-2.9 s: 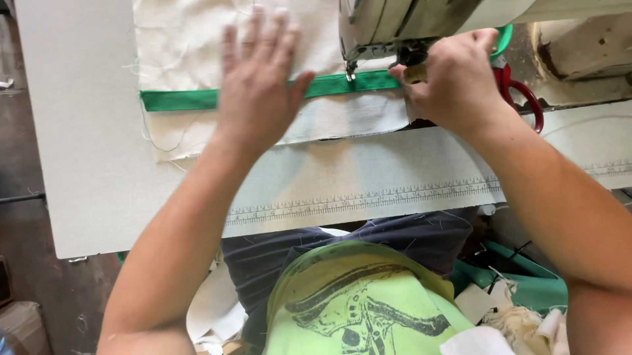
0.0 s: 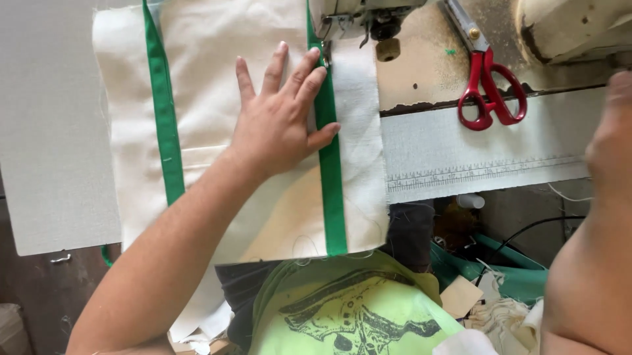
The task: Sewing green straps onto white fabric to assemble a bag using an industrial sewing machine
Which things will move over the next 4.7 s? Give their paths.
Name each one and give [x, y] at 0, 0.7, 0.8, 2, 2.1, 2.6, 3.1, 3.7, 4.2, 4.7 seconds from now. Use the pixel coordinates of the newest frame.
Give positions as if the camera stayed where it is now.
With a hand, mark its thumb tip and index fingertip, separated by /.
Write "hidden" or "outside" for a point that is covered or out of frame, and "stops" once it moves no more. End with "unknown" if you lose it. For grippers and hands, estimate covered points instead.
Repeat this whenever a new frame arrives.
white fabric bag panel with green straps: [237, 128] [245, 137] [248, 138] [245, 108] [245, 102] [243, 83] [249, 86] [244, 94] [249, 96] [243, 89]
red-handled scissors: [481, 61] [481, 61] [481, 61] [481, 61] [481, 61] [481, 61] [487, 61] [533, 115] [430, 199] [514, 116]
left hand: [343, 127]/[325, 69] [324, 245]/[338, 234] [326, 239]/[334, 233] [341, 192]/[329, 118] [341, 182]/[328, 108] [344, 210]/[334, 136] [364, 210]/[309, 178] [323, 199]/[317, 200] [323, 198]/[317, 199] [177, 336]/[162, 324]
right hand: [600, 81]/[592, 81] [371, 238]/[362, 230] [378, 243]/[372, 245] [363, 210]/[351, 183] [363, 200]/[351, 173] [359, 193]/[351, 161] [480, 89]/[502, 63] [541, 165]/[556, 167] [453, 243]/[484, 212] [501, 165]/[541, 157]

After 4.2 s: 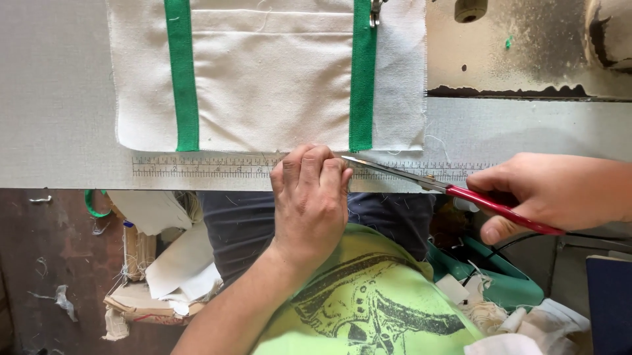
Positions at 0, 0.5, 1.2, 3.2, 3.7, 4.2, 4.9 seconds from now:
white fabric bag panel with green straps: [272, 47] [266, 39] [264, 23] outside outside outside outside
red-handled scissors: [454, 190] [558, 115] [555, 86] [555, 86] [555, 86] [545, 87] [459, 149]
left hand: [348, 169]/[339, 171] [161, 294]/[146, 279] [369, 138]/[364, 64] outside outside outside outside
right hand: [472, 239]/[511, 211] [532, 166]/[577, 164] [392, 172]/[380, 140] unknown

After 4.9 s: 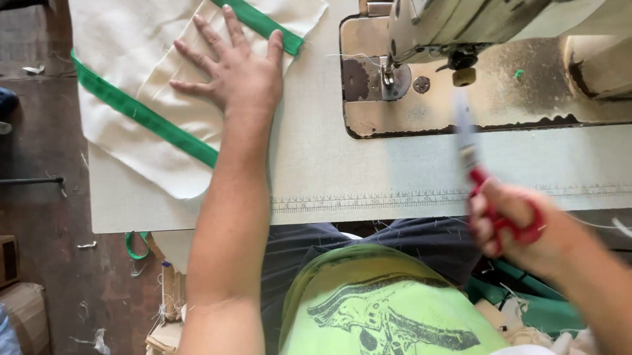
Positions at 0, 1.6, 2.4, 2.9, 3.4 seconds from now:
white fabric bag panel with green straps: [178, 59] [145, 15] [150, 201] outside [95, 92]
red-handled scissors: [476, 176] [555, 111] stops
left hand: [280, 28]/[224, 6] outside [161, 151]/[184, 151] unknown
right hand: [489, 187]/[478, 214] [456, 55]/[463, 45] [377, 177]/[373, 145] [227, 278]/[183, 296] [427, 87]/[349, 56]

